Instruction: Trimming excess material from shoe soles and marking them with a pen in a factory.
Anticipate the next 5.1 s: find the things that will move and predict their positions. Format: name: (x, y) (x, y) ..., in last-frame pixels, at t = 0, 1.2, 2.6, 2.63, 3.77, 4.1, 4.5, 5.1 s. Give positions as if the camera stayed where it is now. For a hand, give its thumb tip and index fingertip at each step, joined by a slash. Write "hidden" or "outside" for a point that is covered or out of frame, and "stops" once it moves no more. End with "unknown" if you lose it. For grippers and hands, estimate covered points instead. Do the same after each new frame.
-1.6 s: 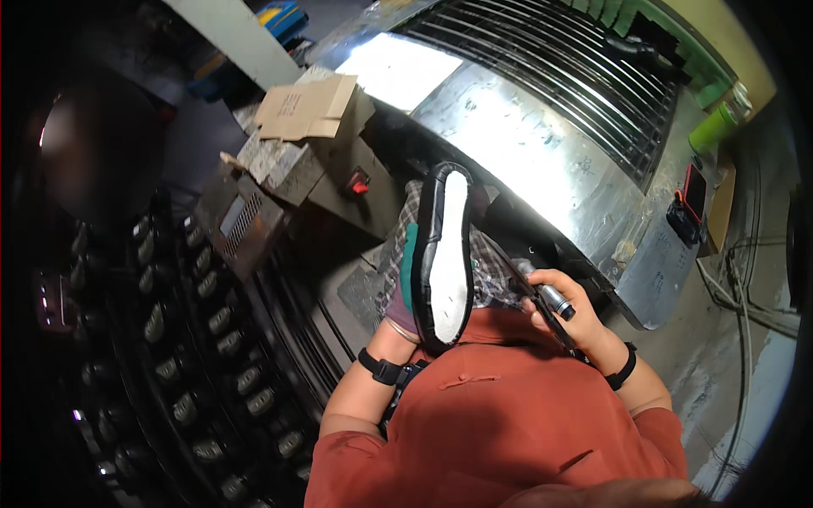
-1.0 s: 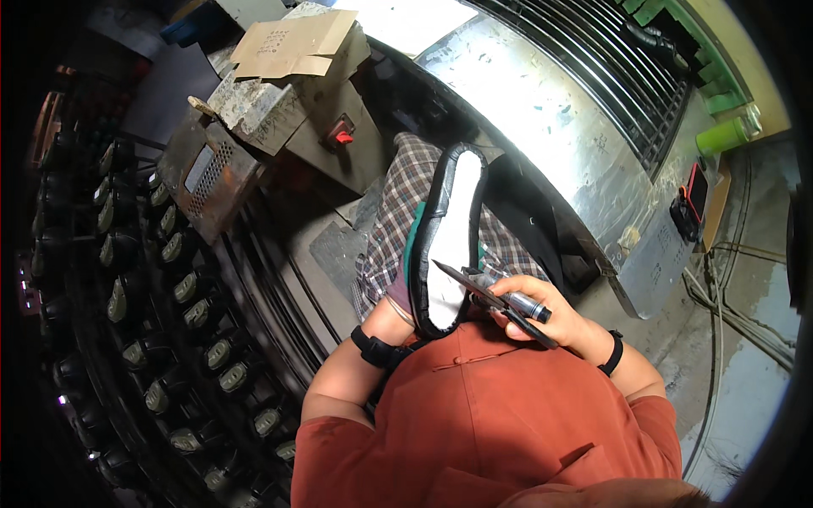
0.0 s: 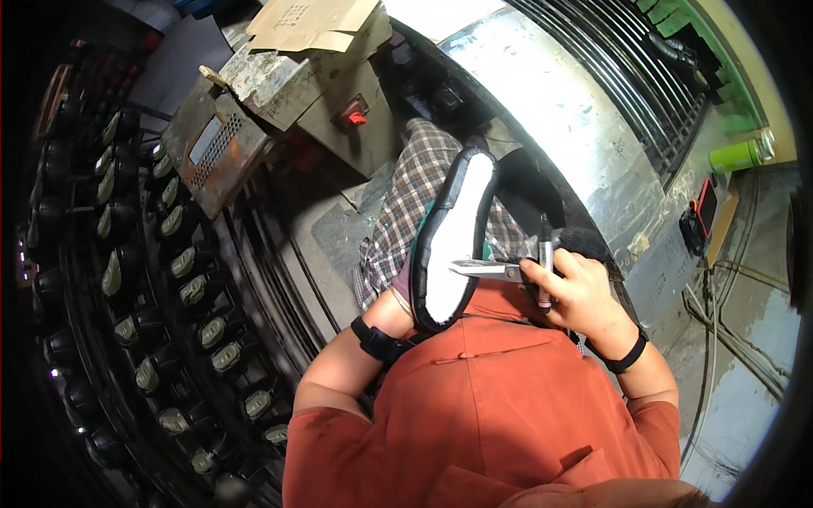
black shoe with white sole: (453, 239) (456, 209) hidden hidden hidden hidden hidden hidden
black shoe with white sole: hidden hidden hidden hidden (678, 74) (665, 71) (636, 79) (437, 229)
black-handled scissors: (502, 271) (561, 188) (532, 200) (535, 198) (637, 262) (638, 252) (652, 238) (499, 255)
silver and black marker pen: (545, 264) (583, 212) (555, 213) (559, 212) (650, 277) (651, 270) (666, 258) (526, 268)
left hand: (474, 233)/(491, 222) (432, 204)/(455, 189) (316, 368)/(310, 372) (311, 370)/(305, 376) (666, 83)/(668, 44) (649, 80)/(666, 60) (612, 102)/(597, 60) (414, 211)/(447, 216)
right hand: (540, 293)/(525, 266) (559, 214)/(549, 189) (540, 233)/(545, 203) (539, 231)/(545, 200) (632, 284)/(649, 264) (633, 277)/(652, 256) (650, 264)/(666, 246) (506, 285)/(494, 251)

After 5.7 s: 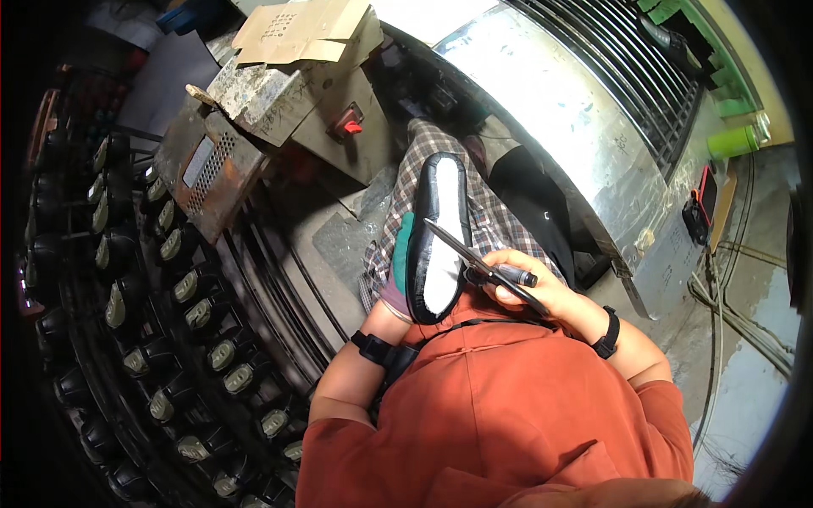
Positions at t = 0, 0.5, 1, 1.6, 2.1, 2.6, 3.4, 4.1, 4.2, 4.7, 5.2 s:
black shoe with white sole: (440, 237) (440, 237) (428, 238) (434, 239) (433, 240) (444, 215) (359, 271) (343, 382) (342, 381) (332, 389) (314, 404)
black-handled scissors: (484, 268) (490, 265) (485, 261) (477, 262) (479, 280) (536, 182) (467, 251) (524, 210) (529, 209) (551, 197) (581, 204)
silver and black marker pen: (512, 276) (520, 271) (523, 254) (510, 261) (519, 263) (558, 202) (476, 242) (542, 210) (547, 210) (580, 211) (610, 214)
left hand: (412, 221)/(450, 229) (414, 219)/(452, 224) (418, 223)/(446, 222) (421, 222)/(452, 226) (442, 229)/(459, 220) (424, 214)/(445, 196) (353, 274)/(357, 303) (317, 381)/(324, 375) (320, 378)/(324, 378) (277, 313)/(286, 311) (409, 374)/(383, 339)
right hand: (494, 294)/(479, 264) (500, 294)/(488, 263) (532, 278)/(506, 255) (513, 283)/(489, 256) (531, 293)/(502, 273) (534, 203)/(525, 177) (469, 264)/(451, 238) (533, 232)/(527, 205) (535, 231)/(531, 203) (572, 231)/(563, 200) (596, 230)/(597, 201)

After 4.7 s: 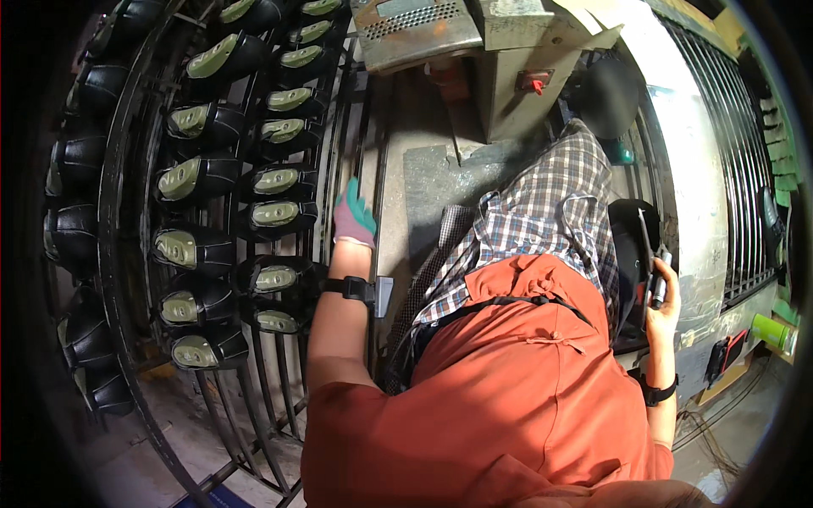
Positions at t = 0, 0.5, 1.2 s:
black-handled scissors: (648, 254) (666, 275) (694, 337)
silver and black marker pen: (661, 279) (680, 298) (693, 362)
left hand: (349, 183)/(353, 189) (453, 315)/(450, 268) (716, 208)/(726, 172)
right hand: (644, 292)/(656, 262) (663, 303)/(678, 280) (679, 356)/(698, 350)

